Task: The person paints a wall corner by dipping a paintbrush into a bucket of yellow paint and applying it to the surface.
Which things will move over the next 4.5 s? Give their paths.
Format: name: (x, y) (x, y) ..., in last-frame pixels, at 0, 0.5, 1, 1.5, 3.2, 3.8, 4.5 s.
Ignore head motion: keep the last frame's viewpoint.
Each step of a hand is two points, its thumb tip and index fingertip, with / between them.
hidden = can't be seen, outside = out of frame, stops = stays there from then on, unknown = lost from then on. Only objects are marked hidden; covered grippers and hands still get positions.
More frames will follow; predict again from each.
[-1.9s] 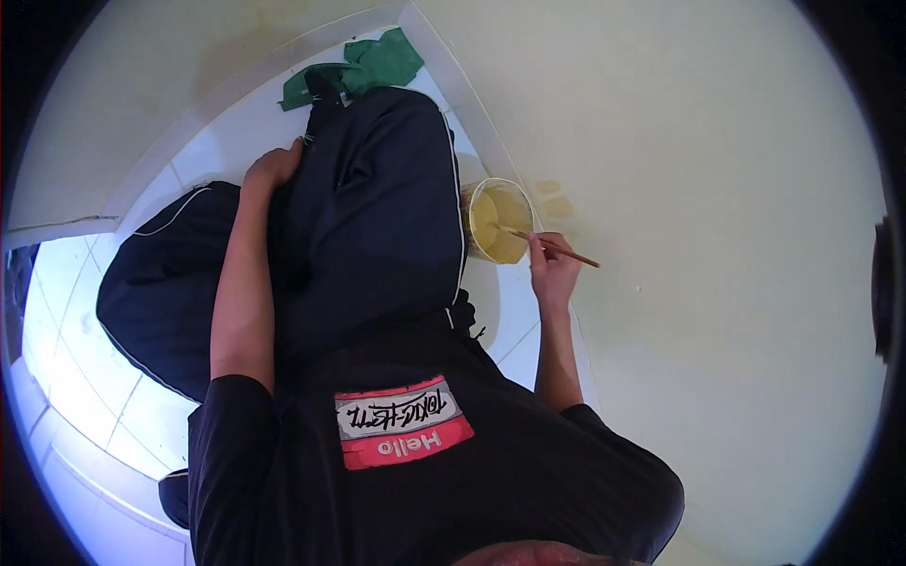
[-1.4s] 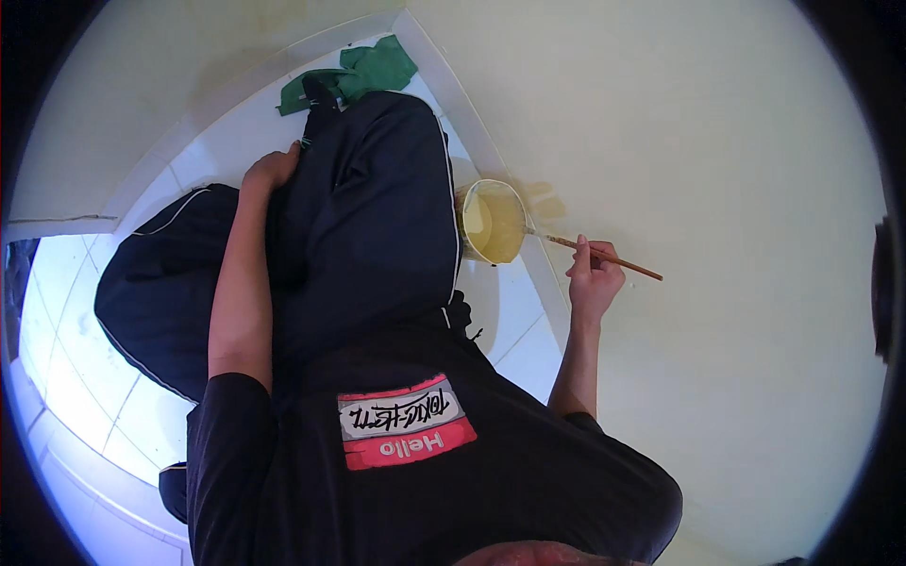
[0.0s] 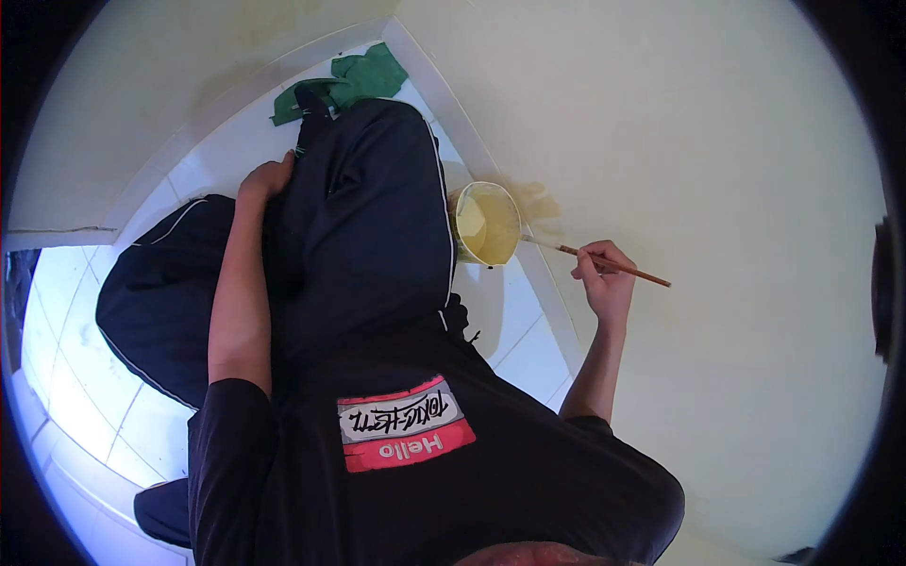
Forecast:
thin wooden paintbrush: (595, 259) (600, 254) (530, 201) (519, 194) (513, 176) (516, 180) (539, 201)
right hand: (580, 252)/(580, 255) (587, 240)/(585, 248) (519, 189)/(524, 188) (510, 180)/(514, 179) (503, 163)/(507, 161) (507, 169)/(511, 167) (529, 185)/(532, 185)

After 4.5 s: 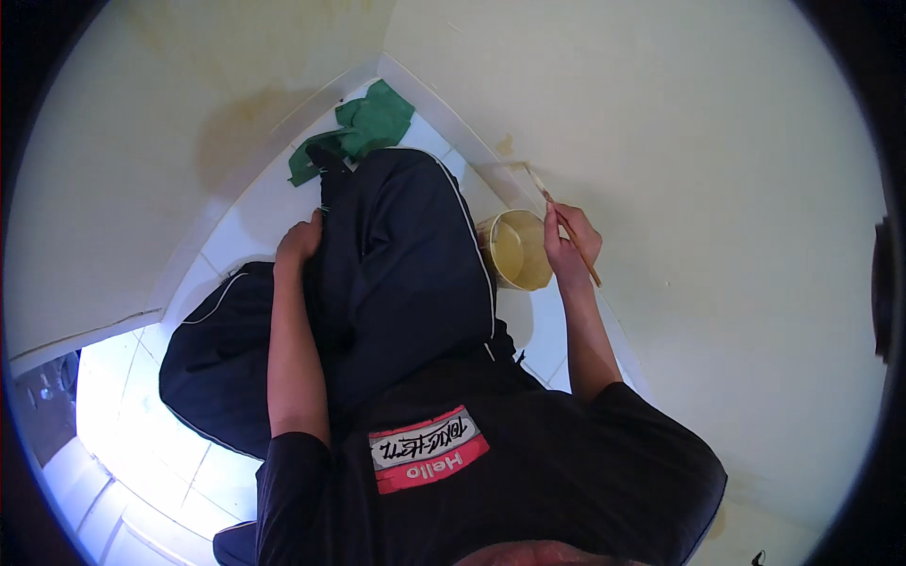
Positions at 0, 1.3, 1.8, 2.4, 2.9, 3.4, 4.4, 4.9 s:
thin wooden paintbrush: (562, 222) (602, 255) (539, 256) (626, 268) (625, 262) (625, 261) (618, 267) (619, 267)
right hand: (549, 207)/(552, 207) (587, 243)/(583, 247) (534, 257)/(535, 257) (614, 257)/(611, 268) (611, 252)/(609, 262) (615, 253)/(612, 263) (605, 266)/(605, 265) (608, 270)/(607, 268)

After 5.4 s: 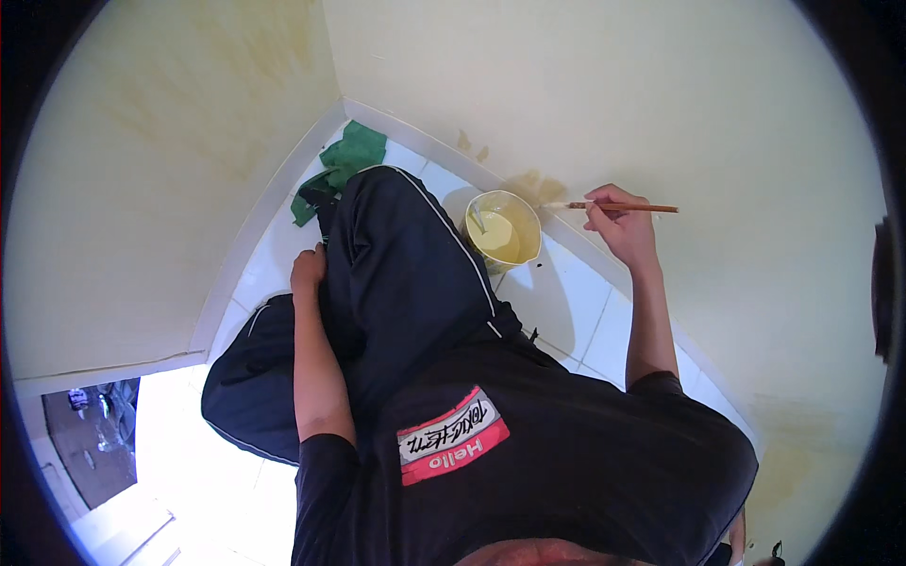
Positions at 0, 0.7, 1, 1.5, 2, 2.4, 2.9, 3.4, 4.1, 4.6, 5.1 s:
thin wooden paintbrush: (609, 207) (611, 197) (593, 198) (476, 75) outside outside outside outside outside (385, 4) outside
left hand: (321, 242)/(316, 256) (323, 244)/(318, 258) (324, 240)/(320, 257) (334, 251)/(320, 272) stops
right hand: (592, 208)/(590, 210) (598, 191)/(597, 203) (602, 190)/(596, 193) (475, 71)/(473, 70) outside outside outside outside outside outside outside

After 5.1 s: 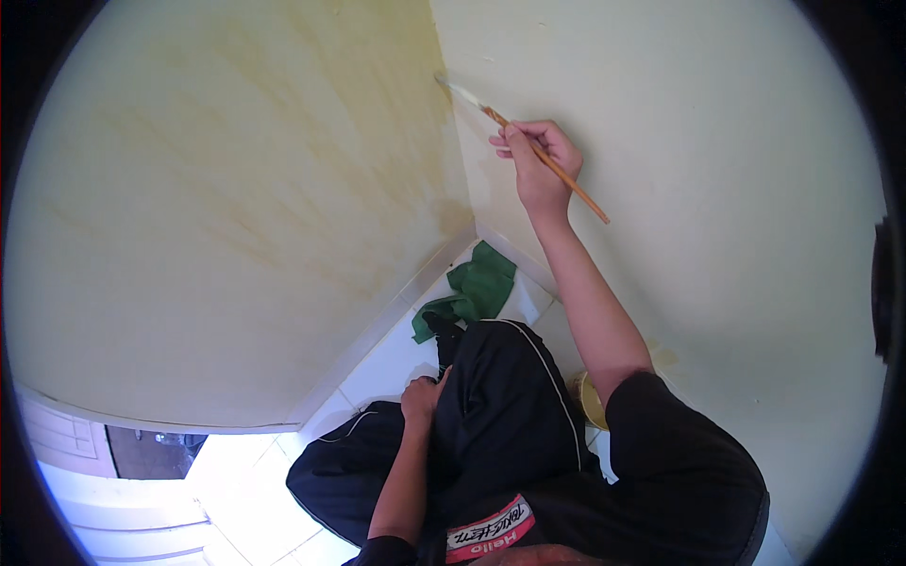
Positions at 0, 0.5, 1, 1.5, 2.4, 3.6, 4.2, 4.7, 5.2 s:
thin wooden paintbrush: (524, 139) (514, 95) (531, 159) (474, 111) (525, 194) (519, 208) (517, 193) (516, 192) (581, 272)
left hand: (450, 369)/(429, 387) (450, 370)/(429, 387) (452, 368)/(430, 386) (454, 367)/(431, 386) (451, 366)/(429, 385) (451, 368)/(428, 387) (451, 368)/(429, 386) (450, 368)/(428, 387) (442, 381)/(452, 359)
right hand: (513, 125)/(511, 128) (501, 84)/(502, 87) (519, 151)/(517, 151) (458, 99)/(458, 97) (515, 193)/(518, 181) (505, 200)/(509, 191) (506, 188)/(509, 180) (506, 191)/(506, 184) (576, 264)/(574, 260)

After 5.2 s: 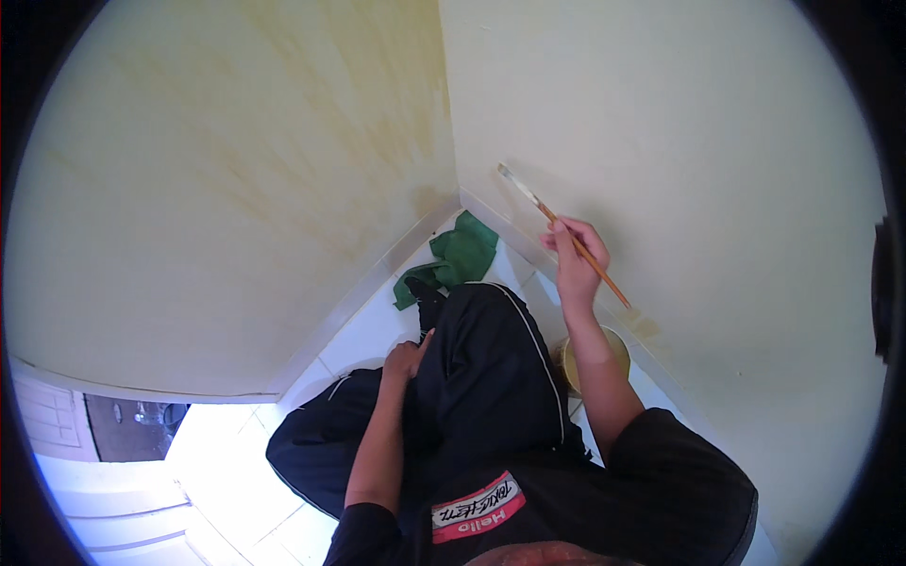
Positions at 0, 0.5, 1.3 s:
thin wooden paintbrush: (566, 233) (679, 343) (636, 366)
left hand: (423, 349)/(433, 327) (419, 336)/(412, 337) (434, 331)/(421, 343)
right hand: (562, 225)/(559, 221) (657, 335)/(658, 335) (624, 364)/(626, 369)

